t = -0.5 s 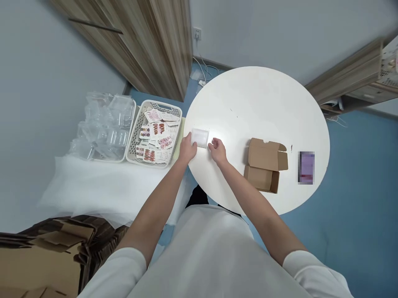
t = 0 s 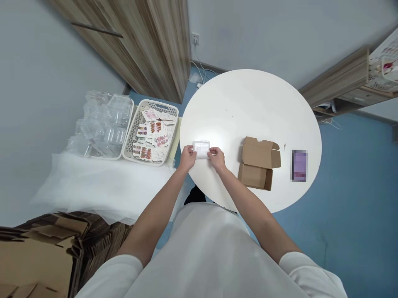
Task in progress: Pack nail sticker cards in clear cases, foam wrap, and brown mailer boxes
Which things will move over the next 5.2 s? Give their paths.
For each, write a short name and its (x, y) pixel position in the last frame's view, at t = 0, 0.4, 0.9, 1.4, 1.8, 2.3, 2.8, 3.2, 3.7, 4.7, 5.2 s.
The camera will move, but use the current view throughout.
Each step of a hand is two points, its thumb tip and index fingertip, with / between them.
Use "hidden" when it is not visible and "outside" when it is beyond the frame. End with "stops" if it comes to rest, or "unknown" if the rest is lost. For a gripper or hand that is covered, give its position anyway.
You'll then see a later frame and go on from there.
brown cardboard mailer box: (257, 167) (257, 167) (257, 167) (257, 167) (257, 167) (260, 164) (260, 168) (258, 181) (252, 180) (260, 182) (259, 180)
white foam-wrapped case: (201, 150) (234, 172) (272, 187) (272, 188) (278, 194) (278, 194) (278, 194) (278, 194) hidden hidden hidden
left hand: (195, 152)/(193, 147) (220, 170)/(217, 163) (252, 182)/(252, 173) (254, 187)/(252, 180) (244, 163)/(238, 161) (244, 153)/(245, 154) (239, 159)/(244, 160) (243, 169)/(245, 170) (246, 186)/(237, 173) (252, 191)/(247, 176) (250, 181)/(246, 170)
right hand: (209, 153)/(210, 150) (237, 173)/(237, 169) (267, 185)/(263, 182) (260, 186)/(258, 179) (285, 171)/(280, 163) (300, 161)/(280, 155) (297, 169)/(278, 165) (293, 178)/(276, 175) (271, 186)/(269, 177) (278, 196)/(275, 181) (286, 183)/(275, 182)

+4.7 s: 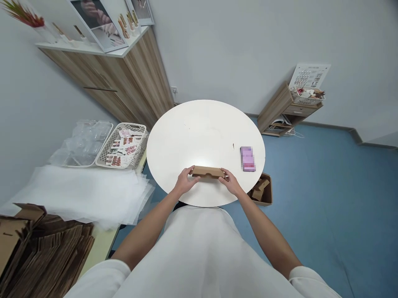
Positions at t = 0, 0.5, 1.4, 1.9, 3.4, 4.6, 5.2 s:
brown cardboard mailer box: (208, 172) (207, 171) (207, 173) (205, 171) (205, 181) (285, 185) hidden
left hand: (198, 178)/(195, 167) (197, 171)/(195, 163) (194, 172)/(194, 166) (191, 177)/(191, 171) (196, 177)/(193, 171) (268, 191)/(261, 185) (188, 175)/(186, 171)
right hand: (220, 179)/(221, 170) (222, 166)/(219, 169) (221, 172)/(220, 167) (218, 181)/(217, 173) (216, 182)/(220, 177) (297, 199)/(298, 195) (204, 173)/(203, 169)

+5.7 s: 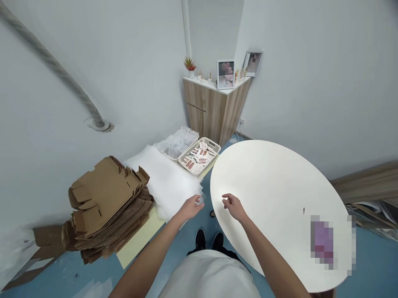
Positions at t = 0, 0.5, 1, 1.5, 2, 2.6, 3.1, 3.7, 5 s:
pink nail sticker card: (203, 161) (203, 161) (203, 161) (203, 161) (202, 159) (224, 178) (250, 203) (254, 212) (228, 189)
left hand: (204, 203)/(202, 197) (198, 180)/(196, 175) (198, 163)/(198, 159) (199, 164)/(198, 158) (199, 163)/(197, 157) (216, 176)/(218, 176) (243, 194)/(243, 193) (251, 206)/(250, 202) (224, 190)/(224, 182)
right hand: (224, 200)/(222, 197) (213, 178)/(211, 175) (205, 160)/(204, 158) (204, 158)/(206, 156) (205, 154)/(206, 155) (224, 183)/(225, 183) (260, 207)/(256, 207) (260, 209)/(257, 204) (229, 196)/(233, 184)

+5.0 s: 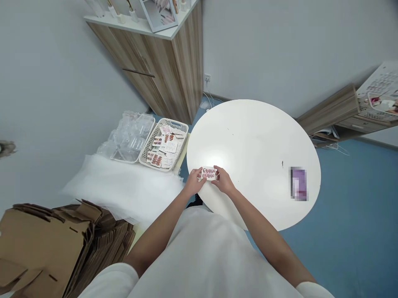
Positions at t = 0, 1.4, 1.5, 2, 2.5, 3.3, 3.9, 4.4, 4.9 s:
pink nail sticker card: (209, 174) (198, 157) stops
clear hinged plastic case: hidden hidden hidden hidden hidden hidden (117, 157) (105, 151) (108, 155)
left hand: (206, 178)/(203, 168) (194, 166)/(192, 154) (194, 166)/(192, 154) (193, 166)/(192, 154) (195, 181)/(192, 172) (159, 210)/(158, 200) (105, 160)/(101, 160) (91, 158)/(103, 156) unknown
right hand: (213, 182)/(214, 167) (197, 166)/(204, 156) (197, 166)/(204, 156) (198, 168)/(204, 158) (212, 185)/(213, 176) (171, 195)/(171, 191) (127, 160)/(122, 153) (112, 154)/(108, 144) (116, 152)/(113, 144)

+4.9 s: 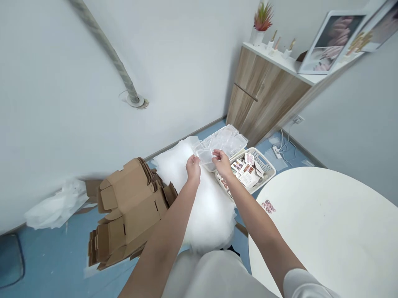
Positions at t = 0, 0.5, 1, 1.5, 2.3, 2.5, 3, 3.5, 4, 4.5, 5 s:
clear hinged plastic case: (206, 157) (230, 218) (277, 289) outside outside outside outside outside outside outside outside
right hand: (213, 160)/(213, 151) (242, 229)/(246, 217) outside outside outside outside outside outside outside outside outside

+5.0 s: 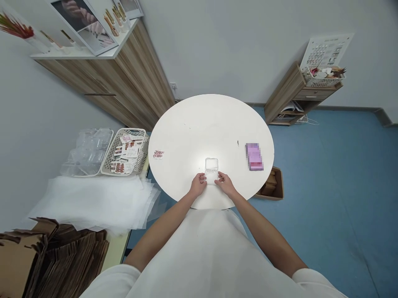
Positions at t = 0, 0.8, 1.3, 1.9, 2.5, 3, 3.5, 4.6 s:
pink nail sticker card: (158, 154) (158, 154) (158, 154) (158, 155) (158, 157) (173, 164) (204, 179) (211, 172)
left hand: (207, 183)/(205, 176) (207, 183)/(206, 174) (179, 176)/(179, 169) (156, 161)/(153, 149) (156, 162)/(154, 151) (169, 171)/(168, 158) (198, 187)/(200, 173) (207, 182)/(206, 169)
right hand: (216, 181)/(218, 172) (216, 179)/(218, 171) (204, 174)/(205, 167) (162, 161)/(166, 152) (163, 161)/(164, 153) (177, 171)/(179, 159) (208, 187)/(209, 173) (217, 181)/(217, 169)

